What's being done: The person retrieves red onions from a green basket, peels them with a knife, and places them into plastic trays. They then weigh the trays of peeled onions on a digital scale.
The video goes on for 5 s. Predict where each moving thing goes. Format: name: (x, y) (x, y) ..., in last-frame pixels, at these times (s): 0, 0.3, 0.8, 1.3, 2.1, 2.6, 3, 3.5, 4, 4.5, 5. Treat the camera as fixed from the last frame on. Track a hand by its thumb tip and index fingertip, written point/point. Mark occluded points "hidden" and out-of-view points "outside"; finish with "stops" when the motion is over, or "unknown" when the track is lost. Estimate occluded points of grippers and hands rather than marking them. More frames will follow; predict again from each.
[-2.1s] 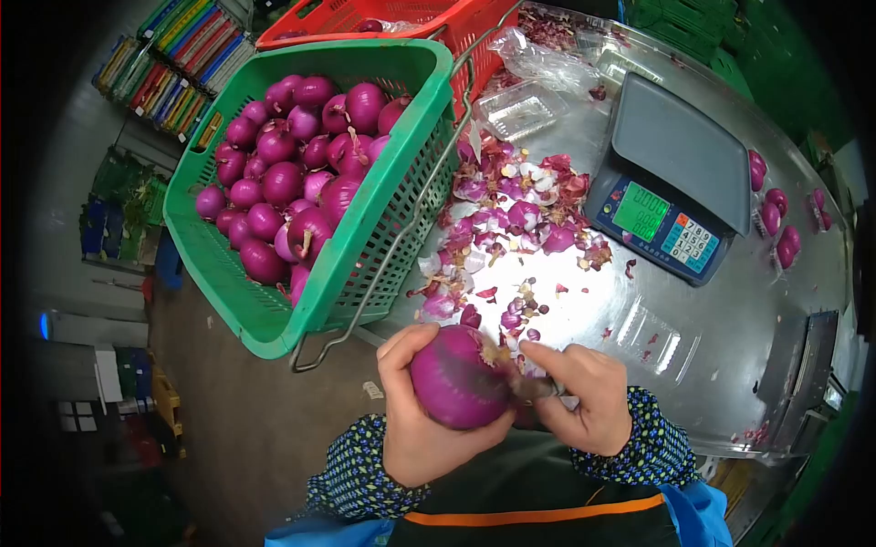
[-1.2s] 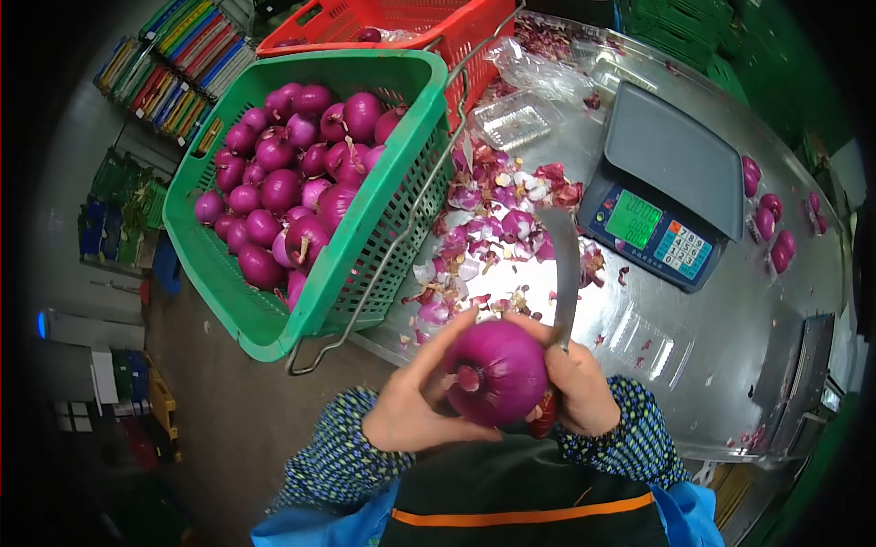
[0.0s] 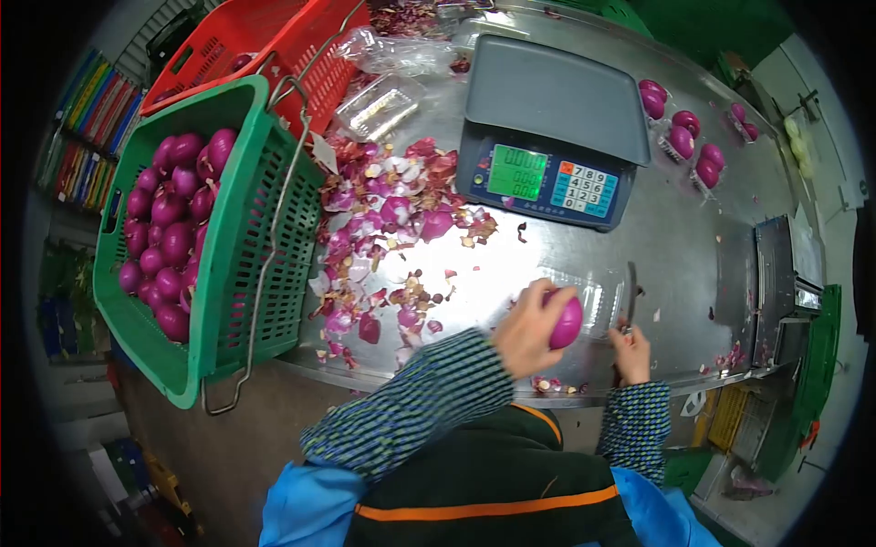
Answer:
curved knife with red handle: (627, 317) (637, 321) (317, 320) (439, 345) (502, 393) (466, 379) (499, 336) (415, 407) (476, 344) (514, 318) (643, 326)
red onion: (560, 319) (604, 308) (611, 304) stops
red onion: hidden hidden (158, 281) (112, 248) (337, 435) (310, 469) (344, 407) (346, 427) (274, 409) (324, 423) (626, 275)
left hand: (559, 347)/(570, 290) (582, 334)/(593, 281) (189, 295)/(170, 229) (145, 281)/(124, 204) (391, 447)/(422, 374) (425, 524)/(413, 419) (395, 455)/(380, 346) (350, 469)/(383, 368) (413, 448)/(358, 333) (424, 460)/(370, 359) (582, 309)/(597, 260)
right hand: (613, 329)/(615, 326) (619, 322)/(617, 330) (314, 335)/(323, 369) (432, 321)/(414, 324) (503, 383)/(494, 338) (496, 382)/(469, 358) (446, 378)/(430, 334) (466, 393)/(408, 354) (458, 388)/(424, 353) (517, 332)/(507, 293) (629, 332)/(633, 319)

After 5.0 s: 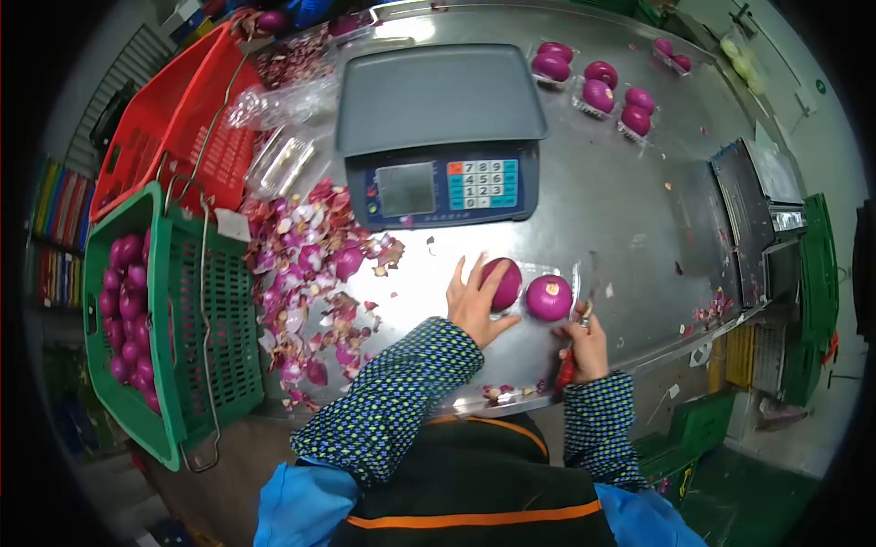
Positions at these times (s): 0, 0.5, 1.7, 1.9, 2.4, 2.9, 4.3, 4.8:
curved knife with red handle: (584, 312) (668, 277) (568, 364) (452, 378) (312, 357) (315, 400) (339, 379) (303, 437)
red onion: (549, 297) (661, 234) (677, 219) stops
red onion: (500, 283) (643, 199) (678, 187) stops
red onion: hidden hidden hidden (147, 389) (171, 373) (188, 470) (284, 420) (279, 465)
clear plastic tray: (531, 290) (644, 225) (671, 210) stops
clear plastic tray: (282, 163) (282, 163) (472, 311) (485, 335) stops
left hand: (501, 314)/(497, 262) (388, 152)/(368, 118) (466, 343)/(479, 314) (306, 438)/(277, 397) (186, 385)/(161, 356) (184, 518)/(167, 421) (226, 478)/(265, 397) (234, 493)/(274, 409)
right hand: (568, 324)/(572, 306) (666, 257)/(665, 256) (529, 360)/(525, 337) (423, 382)/(424, 372) (303, 374)/(308, 370) (306, 422)/(295, 394) (313, 441)/(296, 386) (345, 418)/(285, 397)

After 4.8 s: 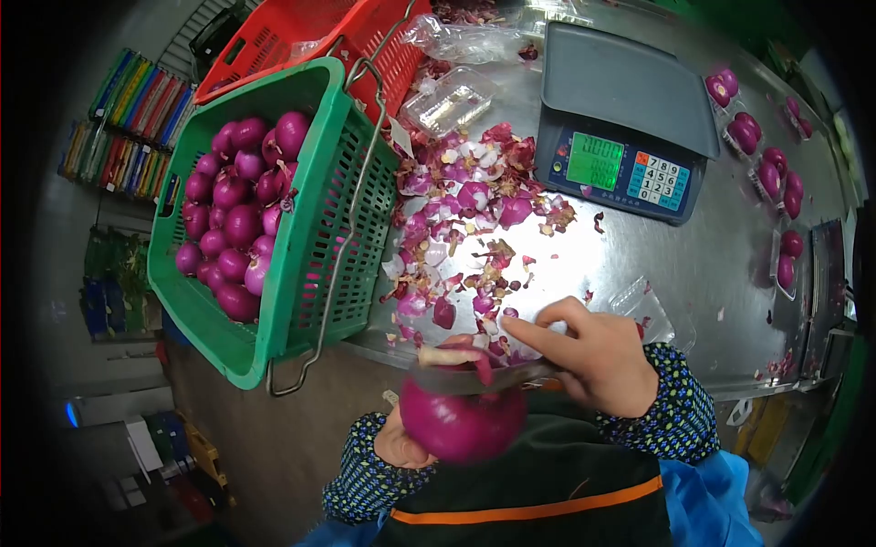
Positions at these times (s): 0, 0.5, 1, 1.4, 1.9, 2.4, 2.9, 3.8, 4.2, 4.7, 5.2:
curved knife with red handle: (509, 376) (603, 286) (690, 317) (705, 331) (641, 371) (508, 293) (552, 309) (546, 441) (609, 373) (600, 269) (513, 398)
red onion: (463, 408) (441, 334) (628, 311) (689, 326) (663, 328) stops
red onion: hidden hidden hidden hidden (180, 318) (239, 301) (195, 375) (503, 455) (487, 470) (512, 357) (484, 392)
left hand: (414, 445)/(463, 338) (464, 342)/(439, 330) (649, 359)/(630, 255) (683, 359)/(704, 293) (415, 334)/(408, 296) (254, 305)/(220, 283) (177, 430)/(179, 303) (467, 505)/(510, 401) (459, 513)/(495, 401) (490, 434)/(434, 287) (452, 439)/(489, 343)
right hand: (560, 361)/(518, 324) (593, 328)/(594, 301) (684, 319)/(689, 318) (689, 328)/(689, 329) (612, 370)/(623, 368) (486, 296)/(489, 283) (537, 327)/(526, 309) (561, 414)/(539, 375) (592, 372)/(581, 341) (544, 328)/(524, 279) (554, 363)/(515, 331)

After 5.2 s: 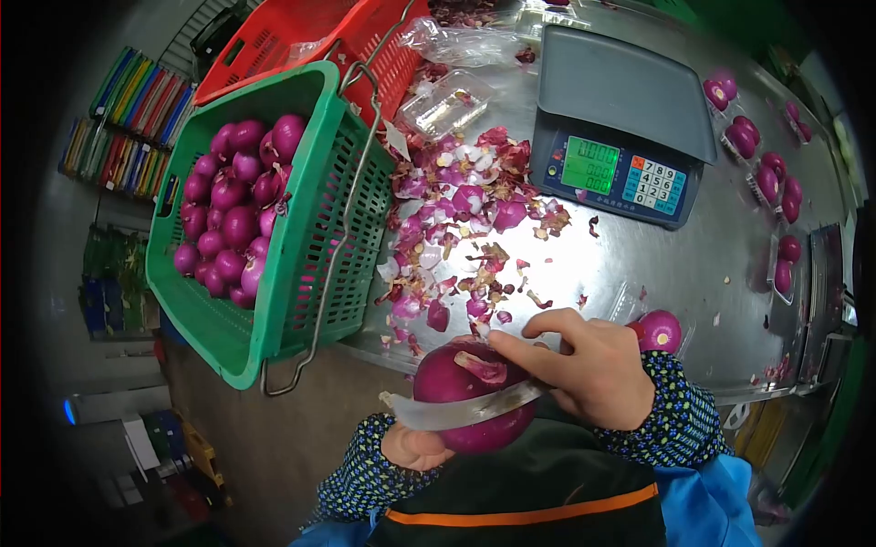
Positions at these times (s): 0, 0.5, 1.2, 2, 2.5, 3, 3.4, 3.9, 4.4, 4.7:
curved knife with red handle: (500, 402) (504, 377) (668, 319) (718, 338) (764, 359) (748, 331) (724, 352) (688, 328) (603, 378) (589, 358)
red onion: (658, 332) (658, 332) (658, 332) (692, 332) (770, 318) stops
red onion: (474, 395) (446, 379) (630, 351) (653, 319) (781, 323) stops
clear plastic tray: (643, 316) (643, 316) (643, 316) (674, 330) (768, 320) stops
clear plastic tray: hidden hidden hidden hidden (437, 114) (450, 116) (494, 116) (603, 212) (679, 307) (679, 307)
clear plastic tray: hidden hidden hidden hidden hidden hidden (506, 159) (502, 218) stops
left hand: (437, 442)/(479, 348) (504, 416)/(395, 378) (620, 390)/(618, 374) (669, 334)/(668, 289) (446, 131)/(439, 132) (471, 126)/(446, 125) (507, 107)/(496, 122) (577, 247)/(566, 248) (242, 252)/(220, 204) (230, 254)/(219, 226)
right hand: (542, 369)/(502, 336) (533, 367)/(519, 313) (657, 319)/(665, 287) (717, 331)/(710, 335) (760, 348)/(758, 347) (731, 329)/(729, 322) (696, 354)/(701, 339) (669, 325)/(671, 311) (581, 394)/(580, 385) (548, 361)/(552, 367)

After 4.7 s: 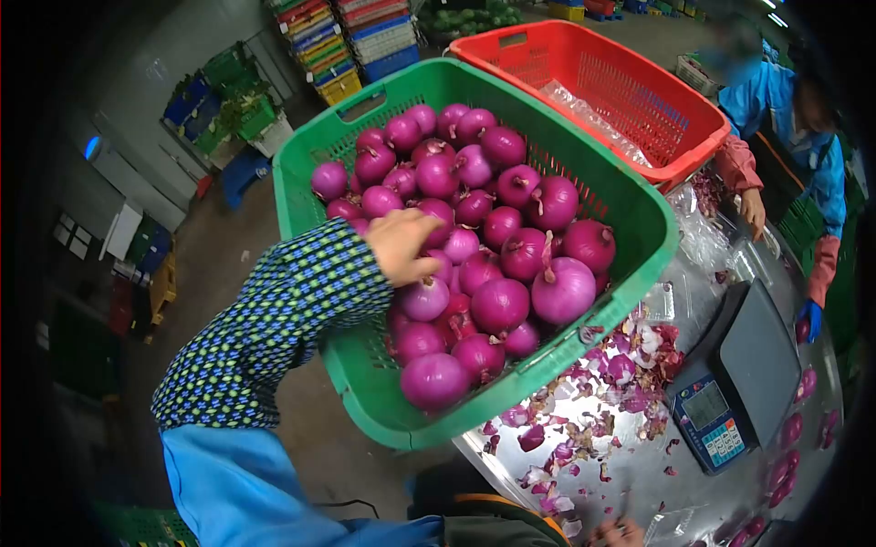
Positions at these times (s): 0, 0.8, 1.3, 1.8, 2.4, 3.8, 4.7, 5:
curved knife with red handle: (625, 540) (641, 495) (629, 544) outside (643, 537) hidden (624, 523) outside
red onion: (422, 295) (458, 397) (539, 546) outside (538, 515) (685, 533) stops
red onion: hidden hidden hidden hidden hidden (404, 251) (560, 521) outside
left hand: (437, 268)/(440, 224) (429, 540)/(513, 287) outside/(586, 533) outside/(594, 538) outside/(612, 517) (426, 259)/(437, 204) (543, 528)/(569, 485) outside/(562, 524)
right hand: (603, 529)/(598, 532) (620, 505)/(624, 489) (609, 544)/(616, 531) outside/(624, 546) outside/(615, 524) (676, 520)/(707, 500) (605, 531)/(620, 512) outside/(609, 541)

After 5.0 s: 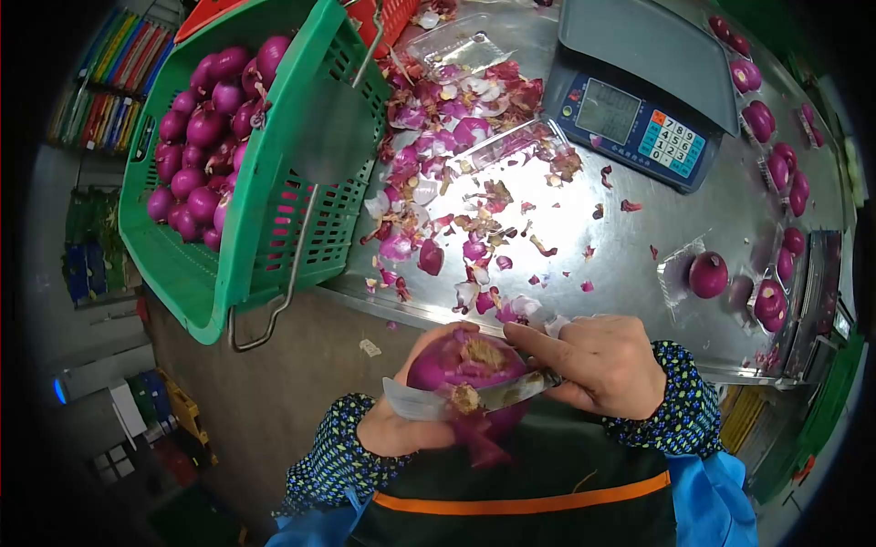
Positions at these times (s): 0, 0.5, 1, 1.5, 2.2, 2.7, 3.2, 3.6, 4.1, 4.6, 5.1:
curved knife with red handle: (500, 394) (606, 373) (517, 412) (598, 269) (546, 356) (584, 273) (515, 379) (558, 267) (566, 278) (571, 363) (584, 312)
red onion: (467, 387) (471, 419) (471, 399) (508, 350) (449, 364) (458, 352) (465, 383) (480, 384) (458, 371) (477, 355) (478, 398)
left hand: (451, 426)/(469, 334) (472, 478)/(478, 359) (488, 471)/(471, 342) (484, 427)/(475, 285) (470, 435)/(423, 306) (481, 432)/(418, 293) (446, 352)/(480, 351) (441, 446)/(482, 310) (413, 439)/(454, 287) (459, 403)/(481, 305) (390, 458)/(507, 361)
right hand: (541, 391)/(523, 329) (576, 375)/(567, 329) (552, 381)/(520, 333) (546, 322)/(517, 285) (568, 359)/(549, 306) (562, 307)/(533, 290) (573, 333)/(531, 287) (534, 310)/(523, 335) (546, 341)/(532, 298) (562, 374)/(560, 307) (570, 317)/(564, 264)

